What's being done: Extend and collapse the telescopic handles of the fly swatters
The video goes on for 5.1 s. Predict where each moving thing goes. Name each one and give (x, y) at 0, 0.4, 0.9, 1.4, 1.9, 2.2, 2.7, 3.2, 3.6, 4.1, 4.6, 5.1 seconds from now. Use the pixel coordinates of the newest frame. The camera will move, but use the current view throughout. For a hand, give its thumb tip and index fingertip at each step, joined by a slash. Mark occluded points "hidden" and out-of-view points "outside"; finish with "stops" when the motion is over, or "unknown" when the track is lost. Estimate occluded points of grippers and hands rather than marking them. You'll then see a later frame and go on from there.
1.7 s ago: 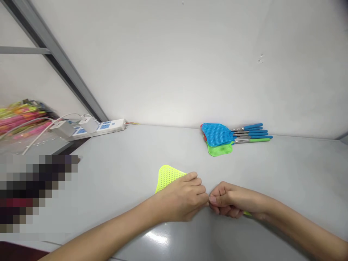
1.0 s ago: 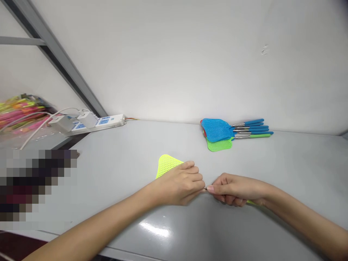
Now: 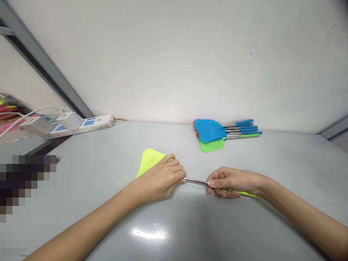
neon yellow telescopic fly swatter: (186, 178) (182, 190) (184, 181) (182, 175) (187, 182) (182, 180) (184, 173) (184, 169) (184, 169) (185, 170) (188, 172) (185, 185)
left hand: (185, 180)/(177, 185) (189, 197)/(193, 201) (194, 184)/(187, 189) (191, 180)/(182, 182) (192, 187)/(184, 191) (192, 185)/(184, 188) (189, 177)/(180, 176) (183, 170)/(175, 173) (178, 168)/(172, 172) (174, 166)/(169, 171) (180, 170)/(173, 175) (196, 194)/(193, 198)
right hand: (210, 184)/(212, 196) (202, 194)/(206, 206) (201, 187)/(217, 195) (203, 179)/(217, 194) (207, 190)/(210, 203) (206, 187)/(212, 200) (205, 179)/(220, 196) (206, 176)/(220, 191) (207, 176)/(220, 191) (208, 178)/(221, 191) (210, 178)/(217, 193) (201, 190)/(212, 202)

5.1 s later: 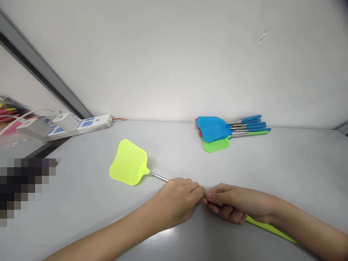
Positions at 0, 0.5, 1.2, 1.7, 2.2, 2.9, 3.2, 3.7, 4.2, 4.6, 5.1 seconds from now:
neon yellow telescopic fly swatter: (188, 190) (190, 180) (190, 177) (194, 182) (194, 186) (185, 175) (184, 174) (188, 177) (187, 181) stops
left hand: (200, 199)/(196, 203) (195, 185)/(187, 189) (185, 175)/(177, 180) (197, 188)/(185, 189) (207, 194)/(194, 193) (194, 182)/(182, 181) (192, 181)/(180, 180) (198, 184)/(187, 187) (205, 192)/(198, 192) (204, 193)/(192, 193) (203, 192)/(189, 193)
right hand: (206, 197)/(218, 211) (205, 185)/(217, 201) (209, 183)/(221, 198) (211, 187)/(224, 202) (209, 188)/(222, 203) (210, 183)/(223, 195) (211, 184)/(224, 196) (211, 186)/(225, 199) (210, 189)/(224, 202) (209, 189)/(221, 204) (209, 189)/(220, 205)

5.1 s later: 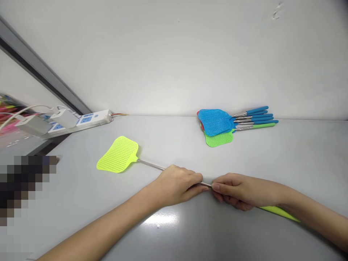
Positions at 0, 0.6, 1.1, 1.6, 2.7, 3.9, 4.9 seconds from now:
neon yellow telescopic fly swatter: (190, 178) (188, 175) (188, 175) (188, 175) (191, 176) (183, 166) (181, 161)
left hand: (205, 187)/(192, 189) (201, 183)/(187, 184) (197, 182)/(184, 183) (194, 181)/(182, 182) (190, 179)/(178, 179) (185, 170)/(175, 171) (178, 163)/(167, 167)
right hand: (212, 185)/(224, 201) (213, 184)/(223, 201) (213, 184)/(224, 201) (214, 183)/(223, 200) (214, 182)/(223, 200) (220, 175)/(230, 187) (225, 170)/(238, 180)

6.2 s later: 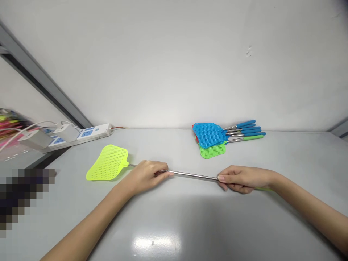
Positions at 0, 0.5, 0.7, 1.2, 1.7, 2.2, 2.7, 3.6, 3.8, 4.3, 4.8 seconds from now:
neon yellow telescopic fly swatter: (176, 173) (177, 176) (172, 179) (168, 178) (167, 177) (167, 171) (168, 170) (165, 167) (167, 167) (170, 170) (164, 180)
left hand: (171, 174)/(164, 179) (185, 179)/(181, 181) (194, 186)/(199, 186) (211, 189)/(201, 192) (206, 189)/(197, 192) (201, 183)/(191, 185) (199, 181)/(189, 182) (193, 175)/(185, 177) (193, 174)/(185, 177) (195, 175)/(187, 180) (204, 188)/(204, 192)
right hand: (221, 179)/(228, 192) (227, 190)/(223, 196) (221, 194)/(216, 201) (216, 192)/(219, 203) (211, 185)/(223, 200) (210, 182)/(223, 194) (212, 181)/(225, 191) (216, 179)/(226, 189) (217, 178)/(227, 188) (218, 179)/(225, 192) (219, 188)/(222, 200)

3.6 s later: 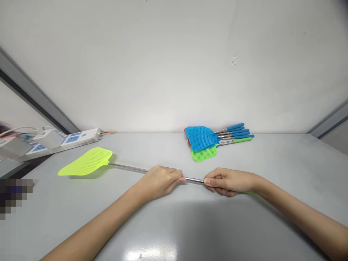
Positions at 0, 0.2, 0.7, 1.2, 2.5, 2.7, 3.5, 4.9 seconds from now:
neon yellow telescopic fly swatter: (156, 173) (157, 173) (161, 175) (154, 187) (152, 173) (151, 174) (151, 170) (159, 181)
left hand: (184, 179)/(176, 182) (184, 178)/(176, 182) (186, 179)/(179, 184) (195, 193)/(195, 197) (195, 187)/(181, 185) (192, 186)/(179, 184) (181, 178)/(169, 179) (199, 189)/(191, 191)
right hand: (206, 183)/(217, 192) (207, 181)/(217, 191) (209, 183)/(216, 195) (210, 192)/(213, 203) (203, 186)/(218, 191) (204, 185)/(216, 195) (210, 181)/(205, 190) (205, 190)/(208, 202)

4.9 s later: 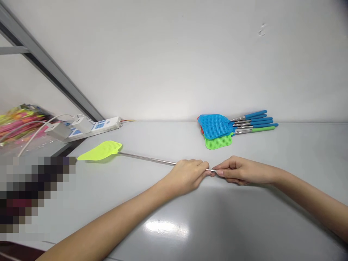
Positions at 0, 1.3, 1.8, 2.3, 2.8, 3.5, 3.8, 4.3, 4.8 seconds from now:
neon yellow telescopic fly swatter: (173, 164) (165, 155) (165, 154) (164, 153) (162, 151) (168, 155) (167, 155) (168, 153) (170, 154)
left hand: (211, 174)/(203, 176) (202, 166)/(191, 166) (197, 165)/(188, 165) (192, 162)/(183, 163) (187, 159)/(178, 162) (192, 162)/(184, 164) (196, 163)/(189, 164) (229, 172)/(221, 171) (235, 171)/(224, 171)
right hand: (218, 174)/(220, 186) (221, 170)/(234, 178) (225, 169)/(236, 177) (226, 168)/(238, 177) (228, 167)/(240, 175) (237, 169)/(234, 178) (236, 169)/(232, 177) (235, 169)/(234, 176) (236, 170)/(237, 180)

